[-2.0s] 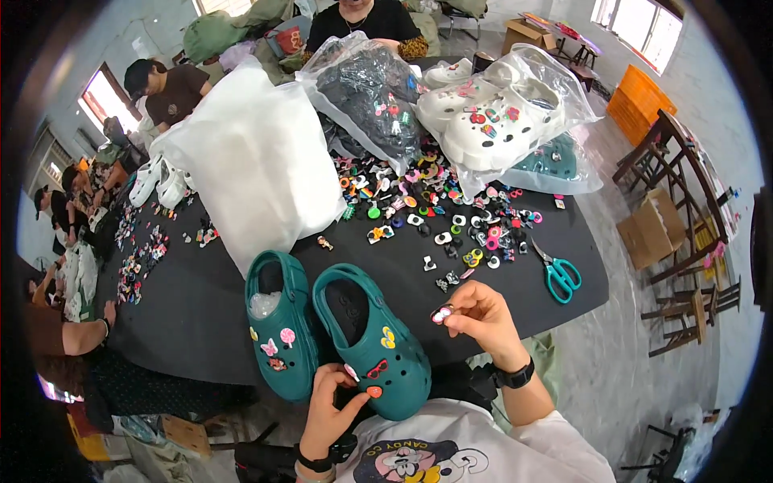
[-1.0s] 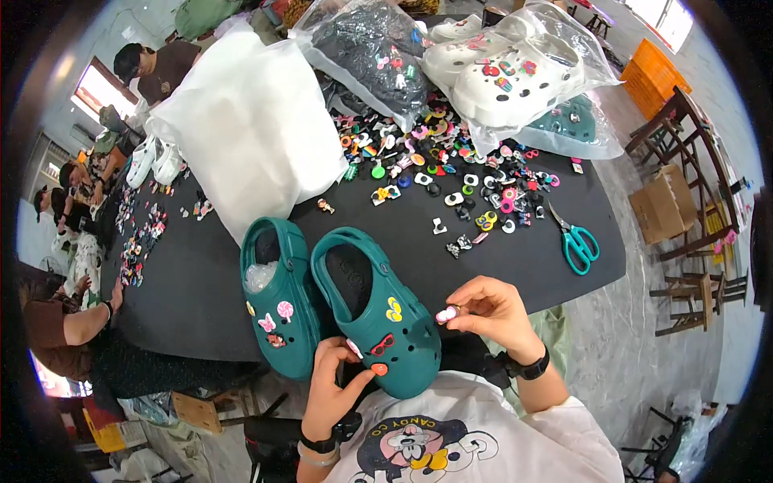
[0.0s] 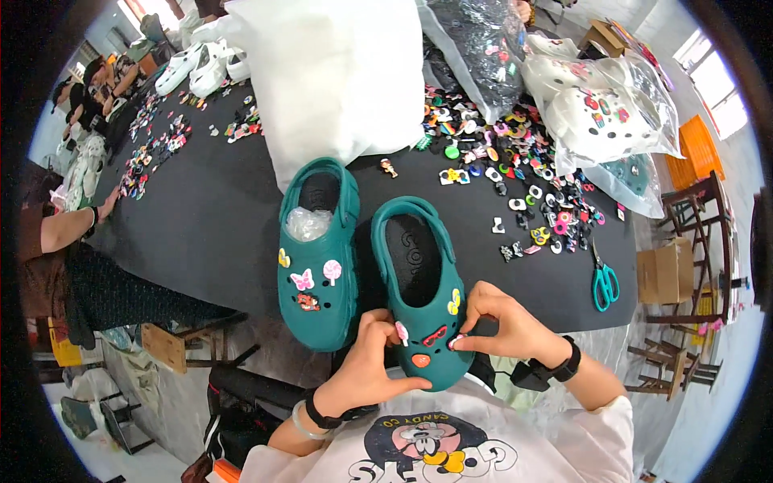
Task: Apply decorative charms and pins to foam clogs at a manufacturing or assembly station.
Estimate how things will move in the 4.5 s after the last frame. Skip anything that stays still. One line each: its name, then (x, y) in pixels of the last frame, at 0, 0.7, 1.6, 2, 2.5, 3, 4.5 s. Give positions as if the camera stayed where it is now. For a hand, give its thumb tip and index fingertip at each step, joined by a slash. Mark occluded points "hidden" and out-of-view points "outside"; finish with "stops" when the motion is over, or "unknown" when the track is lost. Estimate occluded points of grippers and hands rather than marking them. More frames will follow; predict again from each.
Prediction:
small pink and white charm: (457, 342) (451, 335) (518, 264) (529, 225) hidden hidden hidden
left hand: (426, 385)/(399, 334) (430, 383)/(401, 331) (411, 382)/(383, 335) (412, 383)/(383, 335) (413, 383)/(386, 334) (413, 380)/(388, 329) (427, 386)/(396, 338)
right hand: (457, 348)/(468, 334) (446, 341)/(464, 281) (519, 270)/(523, 260) (537, 224)/(536, 214) (535, 209)/(531, 200) (530, 184)/(526, 174) (457, 346)/(464, 289)

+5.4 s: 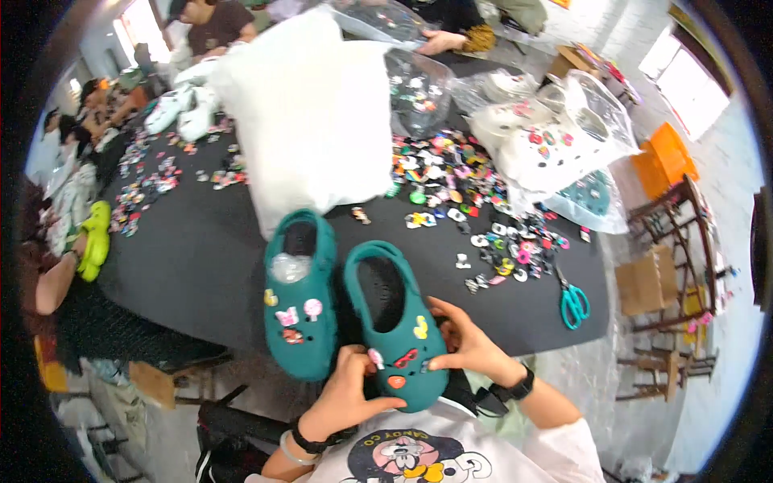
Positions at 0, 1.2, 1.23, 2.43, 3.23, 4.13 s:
teal clog with sunglasses charm: (396, 326) (309, 338) (301, 339) (203, 261) stops
teal clog with butterfly and lollipop charms: (301, 296) (244, 333) (237, 335) (158, 279) stops
small blue charm: (426, 366) (327, 380) (316, 381) (205, 294) hidden (192, 283)
translucent plastic shoe bag: (312, 123) (312, 123) (312, 123) (312, 123) (308, 131) (379, 298)
left hand: (400, 406)/(375, 361) (281, 391)/(218, 352) (274, 393)/(211, 355) (235, 313)/(189, 287) (231, 308)/(190, 285) (320, 397)/(298, 361)
right hand: (427, 371)/(434, 299) (367, 410)/(355, 339) (360, 412)/(344, 343) (300, 124)/(307, 82) (301, 146)/(318, 101) (445, 387)/(444, 384)

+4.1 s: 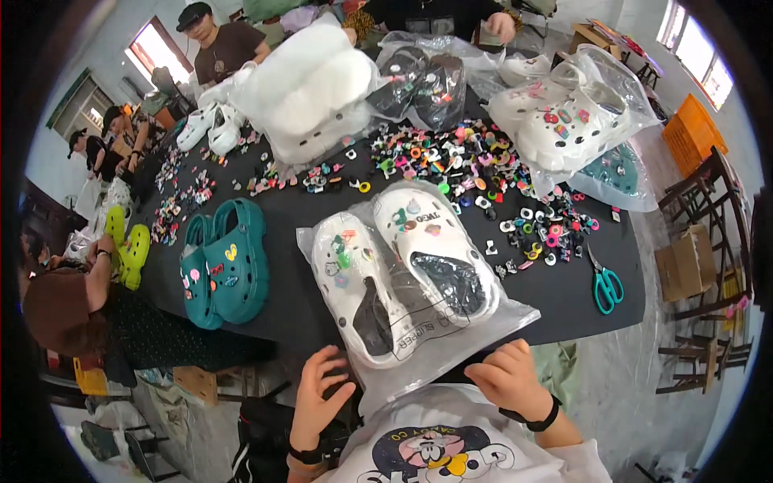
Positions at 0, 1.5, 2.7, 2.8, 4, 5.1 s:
translucent plastic shoe bag: (408, 287) (404, 284) (409, 288) (408, 288) (419, 327) (363, 350)
white clog with bright green charm: (359, 290) (359, 290) (359, 290) (359, 290) (388, 371) (398, 415)
white clog with dinosaur and lettering charms: (436, 251) (436, 251) (436, 251) (436, 251) (439, 309) (436, 344)
left hand: (352, 385)/(332, 351) (377, 412)/(371, 406) (400, 383)/(404, 374) (399, 381)/(403, 374) (325, 302)/(328, 286) (278, 303)/(298, 292)
right hand: (473, 375)/(471, 371) (392, 394)/(405, 404) (540, 328)/(535, 340) (528, 348)/(522, 353) (457, 369)/(465, 355) (465, 400)/(452, 387)

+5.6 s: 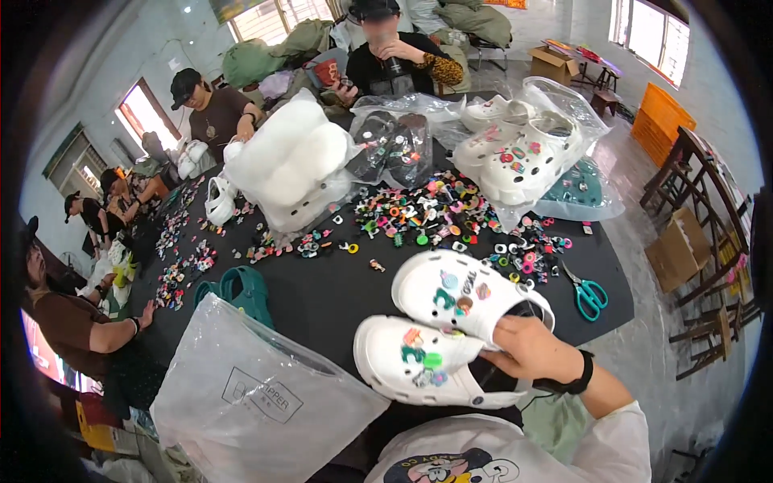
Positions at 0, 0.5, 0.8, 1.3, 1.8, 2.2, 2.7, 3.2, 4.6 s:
translucent plastic shoe bag: (260, 398) (267, 450) (268, 458) (309, 451) (288, 435) (321, 429) (354, 420) (380, 428) (382, 360)
white clog with bright green charm: (432, 365) (346, 379) (353, 349) (341, 333) stops
white clog with dinosaur and lettering charms: (469, 299) (384, 326) (395, 301) (404, 291) stops
left hand: (206, 347)/(213, 331) (160, 294)/(169, 280) (202, 331)/(217, 320) (201, 321)/(206, 321) (251, 378)/(265, 376) (314, 437)/(337, 428) (383, 451)/(363, 405) (378, 467)/(375, 423) (403, 382)/(377, 348)
right hand: (483, 356)/(481, 336) (382, 364)/(390, 347) (387, 336)/(398, 321) (397, 433)/(359, 361) (390, 450)/(381, 446) (373, 432)/(367, 427) (390, 455)/(386, 449) (416, 450)/(406, 444) (402, 417)/(400, 336)

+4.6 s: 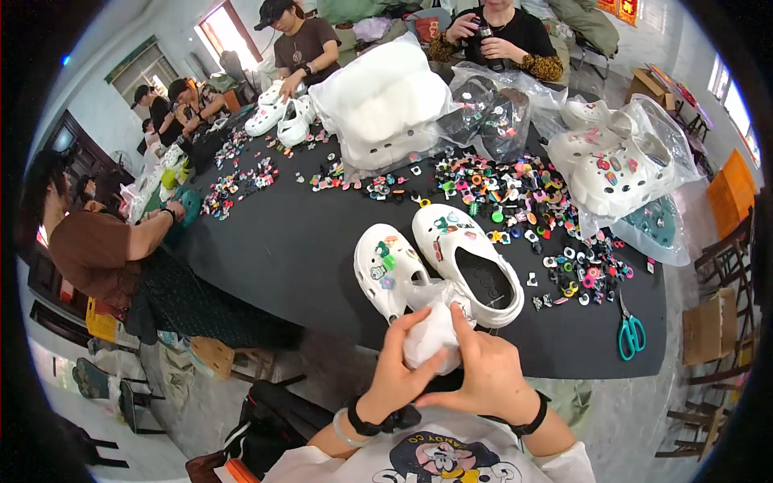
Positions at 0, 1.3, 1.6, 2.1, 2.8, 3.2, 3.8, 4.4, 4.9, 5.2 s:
translucent plastic shoe bag: (432, 328) (447, 319) (417, 322) (402, 309) (394, 319) (416, 303) stops
white clog with bright green charm: (393, 275) (395, 284) (384, 279) (390, 282) (399, 302) (407, 289) stops
teal-handled scissors: (629, 328) (629, 328) (629, 328) (629, 328) (629, 328) (629, 328) (629, 328) (628, 325) (628, 326) (580, 366)
thin white string loop: hidden hidden hidden hidden (473, 304) (487, 336) (464, 372) (419, 343) (448, 349) (471, 348)
left hand: (438, 356)/(426, 313) (392, 324)/(393, 318) (383, 328)/(386, 322) (372, 321)/(376, 316) (363, 329)/(366, 324) (392, 336)/(390, 315) (421, 346)/(429, 320) (401, 353)/(406, 352) (421, 370)/(425, 371) (450, 385)/(452, 383)
right hand: (425, 393)/(455, 308) (466, 336)/(448, 314) (432, 319)/(412, 306) (406, 288)/(409, 287) (541, 289)/(528, 292) (528, 348)/(517, 353) (491, 379)/(492, 372) (622, 342)/(635, 330) (625, 344)/(639, 329) (577, 398)/(580, 351)

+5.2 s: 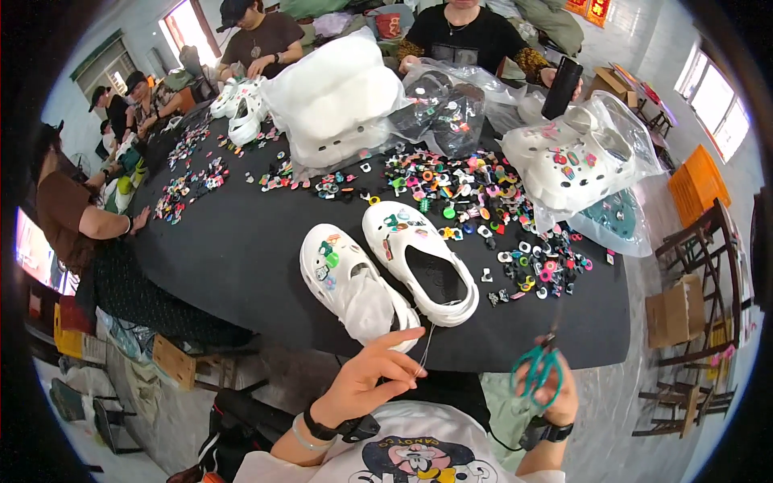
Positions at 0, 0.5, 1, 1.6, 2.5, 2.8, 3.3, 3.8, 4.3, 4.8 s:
translucent plastic shoe bag: (367, 305) (367, 305) (367, 305) (367, 305) (367, 305) (367, 305) (367, 305) (367, 305) (367, 303) (370, 279)
white clog with dinosaur and lettering charms: (420, 262) (420, 262) (420, 262) (420, 262) (420, 262) (420, 262) (420, 262) (425, 264) (410, 256) (378, 219)
teal-handled scissors: (542, 360) (476, 405) (485, 393) (596, 361) hidden hidden (604, 310) stops
thin white string loop: (426, 349) (436, 360) (431, 361) (150, 320) hidden hidden hidden hidden hidden hidden
left hand: (408, 388)/(410, 386) (420, 394)/(422, 395) (412, 388)/(419, 392) (178, 441)/(167, 390) outside outside (287, 346)/(285, 327) (387, 264)/(406, 258) (359, 267)/(372, 258) (335, 252)/(336, 243)
right hand: (542, 392)/(541, 345) (516, 420)/(448, 409) (501, 420)/(463, 397) (602, 358)/(590, 338) (663, 270)/(655, 253) (650, 275)/(651, 263) (608, 321)/(616, 306) (595, 358)/(610, 340) (590, 359)/(607, 342) (567, 366)/(583, 345)

